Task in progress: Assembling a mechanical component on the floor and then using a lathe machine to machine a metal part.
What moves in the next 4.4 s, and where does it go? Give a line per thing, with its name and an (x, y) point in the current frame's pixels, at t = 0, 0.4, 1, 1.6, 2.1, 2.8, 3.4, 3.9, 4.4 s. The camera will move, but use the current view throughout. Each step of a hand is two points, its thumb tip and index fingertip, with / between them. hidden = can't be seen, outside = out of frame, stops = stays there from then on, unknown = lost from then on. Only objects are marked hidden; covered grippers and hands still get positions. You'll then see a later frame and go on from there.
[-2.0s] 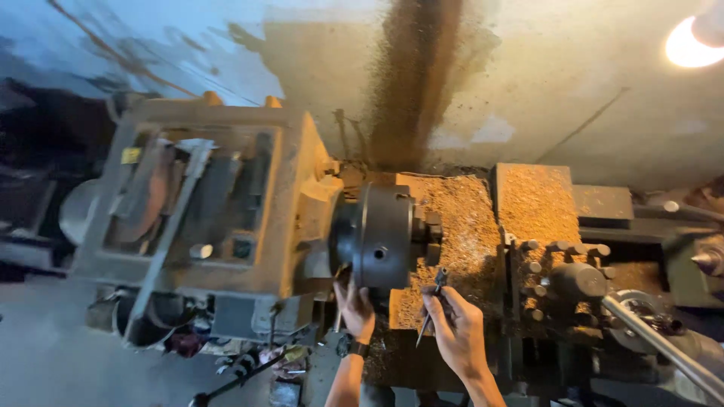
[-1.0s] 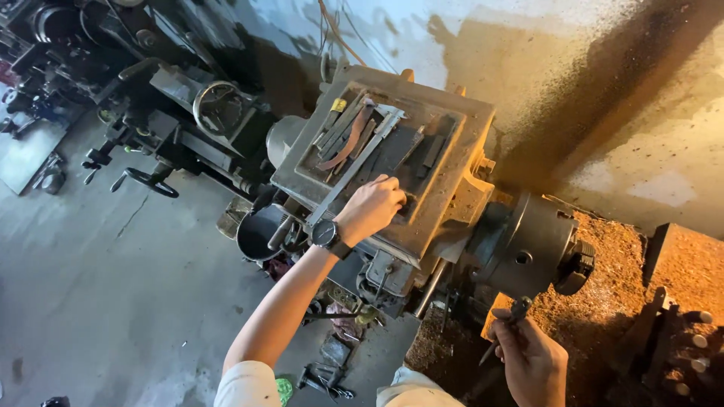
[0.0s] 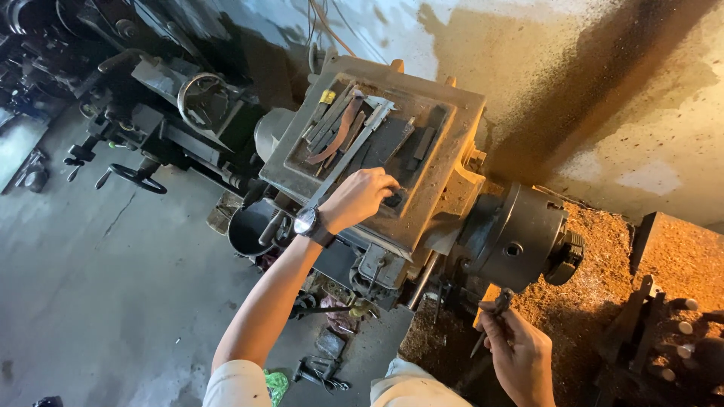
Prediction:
small dark-handled metal hand tool: (496, 312) (494, 310) (496, 311) (496, 312) (493, 308) (394, 195) (420, 202) (495, 309) (519, 334)
small thin metal pin: hidden hidden hidden (394, 191) (394, 186) (378, 306) (386, 317) (457, 310) (493, 330)
left hand: (388, 192)/(393, 189) (390, 198)/(391, 196) (383, 187)/(383, 186) (393, 203)/(392, 199) (387, 192)/(388, 190) (374, 308)/(378, 304) (382, 318)/(387, 313) (448, 308)/(453, 309) (487, 329)/(492, 332)
right hand: (485, 316)/(485, 305) (482, 316)/(482, 305) (485, 317)/(485, 305) (483, 318)/(484, 308) (488, 309)/(484, 295) (394, 204)/(402, 201) (412, 211)/(417, 217) (480, 315)/(475, 319) (507, 336)/(506, 333)

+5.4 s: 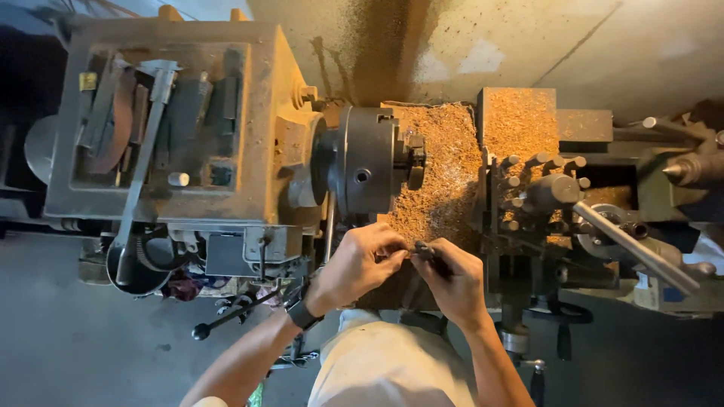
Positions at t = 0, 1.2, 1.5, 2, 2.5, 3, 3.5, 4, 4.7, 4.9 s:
small dark-handled metal hand tool: (428, 252) (433, 233) (435, 232) (431, 233) (434, 234) (430, 241) (459, 194) (460, 161) (440, 139) (441, 131)
small thin metal pin: (409, 251) (415, 236) (416, 236) (415, 236) (416, 238) (415, 236) hidden hidden hidden hidden
left hand: (403, 257)/(404, 248) (405, 238)/(409, 235) (406, 238)/(412, 234) (406, 239)/(408, 236) (407, 240)/(411, 237) (408, 241)/(412, 232) (408, 178)/(407, 172) (403, 163)/(402, 163) (406, 159)/(403, 163) (401, 164)/(404, 167)
right hand: (416, 258)/(422, 253) (422, 240)/(419, 236) (424, 238)/(425, 235) (421, 237)/(421, 235) (423, 239)/(424, 237) (423, 242)/(427, 237) (451, 191)/(450, 179) (451, 155)/(454, 153) (433, 135)/(431, 144) (439, 129)/(434, 145)

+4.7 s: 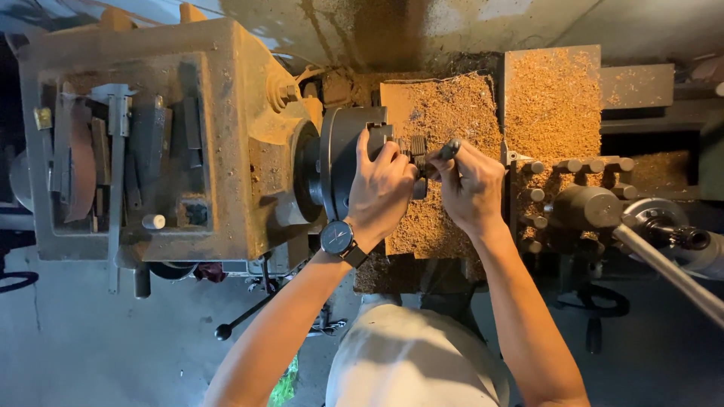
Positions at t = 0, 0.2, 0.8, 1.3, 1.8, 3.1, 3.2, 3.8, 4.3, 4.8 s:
small dark-handled metal hand tool: (446, 153) (447, 140) (448, 139) (447, 135) (447, 135) (531, 130) (491, 144) (448, 146) (469, 177) (440, 129)
left hand: (407, 175)/(404, 178) (402, 178)/(406, 180) (406, 164)/(408, 166) (404, 163)/(417, 155) (402, 168)/(415, 156) (402, 166)/(414, 154) (426, 170)/(418, 154) (426, 174)/(434, 159) (417, 171)/(424, 157) (405, 157)/(419, 145)
right hand: (436, 150)/(434, 158) (444, 140)/(440, 155) (440, 140)/(435, 151) (439, 139)/(435, 148) (440, 138)/(436, 144) (509, 122)/(505, 106) (473, 139)/(473, 119) (442, 143)/(426, 136) (461, 174)/(457, 168) (433, 131)/(434, 144)

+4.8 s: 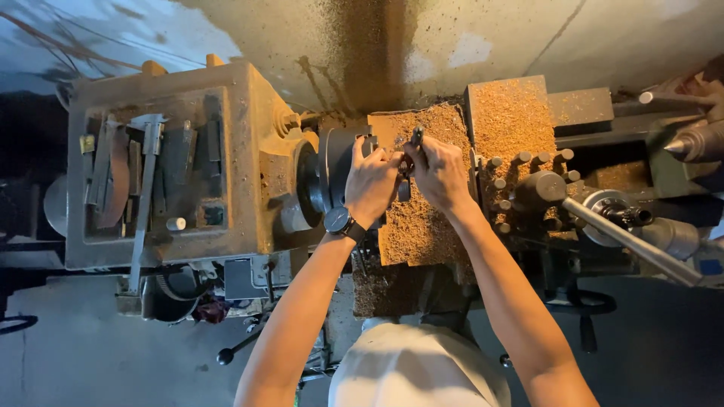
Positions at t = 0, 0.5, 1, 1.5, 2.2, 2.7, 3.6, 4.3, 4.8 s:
small dark-handled metal hand tool: (415, 140) (421, 143) (433, 139) (169, 141) hidden hidden hidden hidden hidden
left hand: (389, 166)/(399, 155) (392, 165)/(400, 153) (391, 165)/(396, 160) (369, 241)/(371, 209) (390, 307)/(391, 296) (503, 328)/(505, 318) (501, 357)/(500, 350) (524, 371)/(522, 361) (531, 374)/(529, 367)
right hand: (409, 141)/(412, 153) (413, 148)/(419, 157) (428, 144)/(426, 144) (184, 170)/(163, 158) (392, 291)/(395, 285) (515, 382)/(553, 354) unknown

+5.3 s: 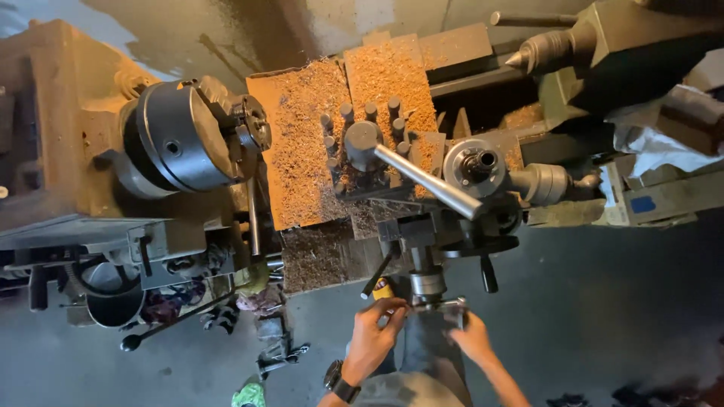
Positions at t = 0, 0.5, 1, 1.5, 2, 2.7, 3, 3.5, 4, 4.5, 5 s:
cross-slide crank handle: (439, 303) (438, 306) (436, 308) (434, 320) (429, 314) (429, 314) (420, 325) stops
square tool post with long steel lever: (364, 144) (364, 144) (364, 144) (364, 144) (364, 144) (364, 144) (364, 144) (367, 187) (359, 194) (348, 190) (322, 186)
left hand: (401, 313)/(402, 304) (402, 312)/(402, 305) (403, 312)/(404, 306) (413, 310)/(415, 302) (410, 305)/(411, 299) (393, 299)/(398, 290) (385, 296)/(389, 288) (349, 259)/(337, 245) (358, 239)/(334, 212) (356, 235)/(336, 205) (167, 256)/(148, 264)

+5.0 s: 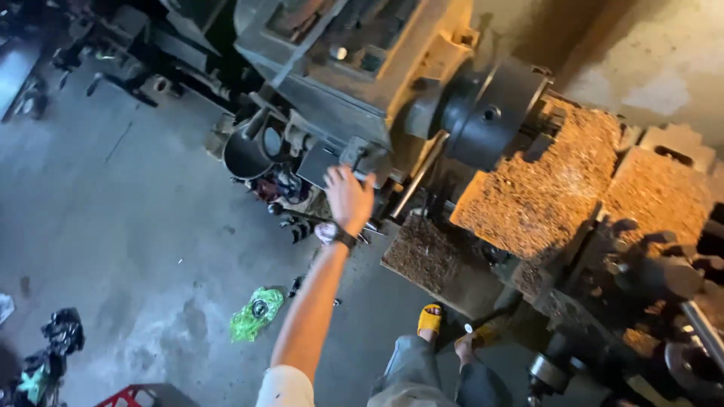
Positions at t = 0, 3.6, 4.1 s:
cross-slide crank handle: (534, 398) hidden (520, 365)

